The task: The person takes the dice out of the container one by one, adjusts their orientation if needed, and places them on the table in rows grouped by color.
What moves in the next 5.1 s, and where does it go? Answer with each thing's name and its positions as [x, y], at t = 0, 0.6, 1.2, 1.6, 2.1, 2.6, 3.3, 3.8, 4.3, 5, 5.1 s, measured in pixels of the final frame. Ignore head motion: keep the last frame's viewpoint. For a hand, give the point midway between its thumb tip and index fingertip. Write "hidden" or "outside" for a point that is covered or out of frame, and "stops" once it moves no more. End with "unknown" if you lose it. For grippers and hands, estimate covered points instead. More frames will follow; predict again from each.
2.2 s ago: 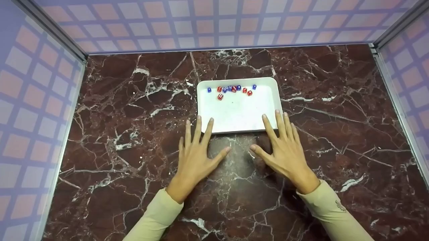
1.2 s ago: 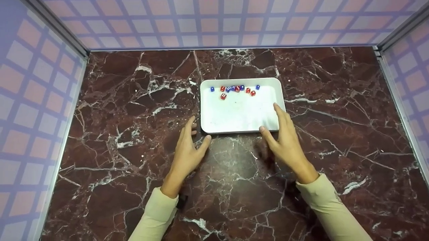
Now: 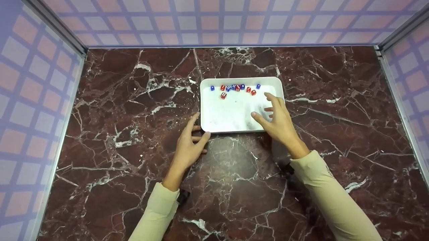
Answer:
blue die: [258, 86] [258, 86] [258, 86] [258, 86] [258, 86] [258, 86] [258, 86] [260, 88] [260, 87] [257, 94] [256, 95]
right hand: [256, 101] [256, 96] [251, 92] [251, 91] [250, 90] [248, 90] [247, 90] [248, 93] [248, 92] [245, 101] [248, 101]

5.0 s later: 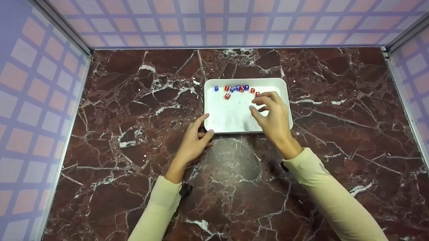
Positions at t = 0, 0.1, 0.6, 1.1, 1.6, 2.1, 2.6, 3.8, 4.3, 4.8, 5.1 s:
blue die: [261, 95] [260, 96] [257, 102] [247, 113] [233, 131] [230, 137] [223, 138] [217, 146] stops
left hand: [209, 120] [209, 120] [208, 119] [206, 119] [207, 119] [206, 118] [201, 116] [204, 119] stops
right hand: [249, 102] [252, 103] [256, 104] [243, 110] [229, 130] [227, 135] [220, 136] [211, 143] [210, 141] [215, 120] [215, 111]

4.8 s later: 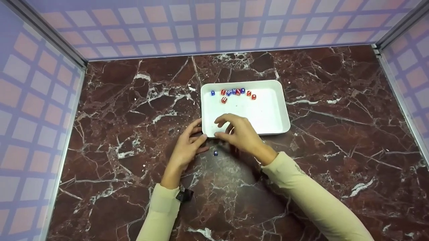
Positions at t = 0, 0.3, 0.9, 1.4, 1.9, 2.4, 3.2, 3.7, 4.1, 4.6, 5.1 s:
blue die: [212, 93] [212, 93] [212, 93] hidden hidden hidden [215, 112] [216, 115] [218, 119] [219, 117] [226, 127]
right hand: [213, 126] [212, 116] [210, 101] [206, 98] [205, 99] [205, 99] [213, 109] [214, 113] [215, 118] [216, 116] [222, 126]

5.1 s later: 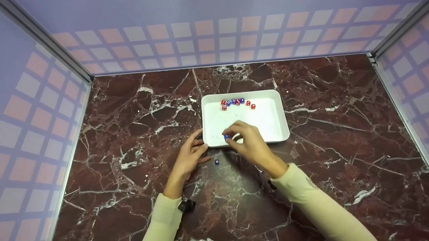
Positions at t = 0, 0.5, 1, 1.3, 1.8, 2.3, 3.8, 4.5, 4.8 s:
blue die: [227, 137] [232, 154] [231, 160] stops
right hand: [222, 135] [229, 152] [227, 159] [227, 159] [226, 158] [224, 159] [239, 115] [240, 103] [240, 102]

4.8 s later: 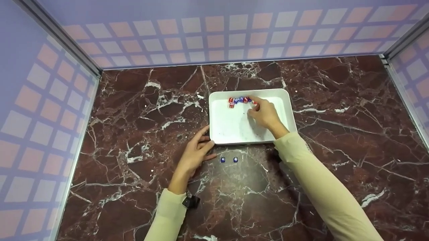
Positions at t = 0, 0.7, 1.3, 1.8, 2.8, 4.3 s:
blue die: [249, 100] [251, 107] [252, 111] [253, 114] [260, 127] [249, 158]
right hand: [248, 100] [248, 106] [251, 110] [252, 114] [259, 127] [247, 157]

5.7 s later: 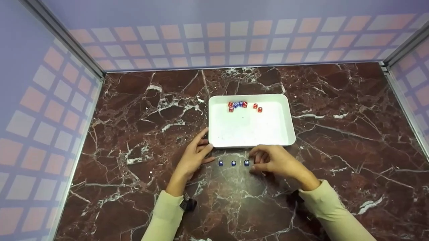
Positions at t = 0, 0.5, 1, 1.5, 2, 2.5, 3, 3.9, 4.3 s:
blue die: [241, 104] [241, 104] [241, 104] [241, 104] [241, 104] [239, 104] [239, 109] [240, 124] [246, 132]
right hand: [249, 160] [248, 136] [244, 120] [241, 110] [241, 104] [240, 105] [238, 109] [240, 123] [244, 131]

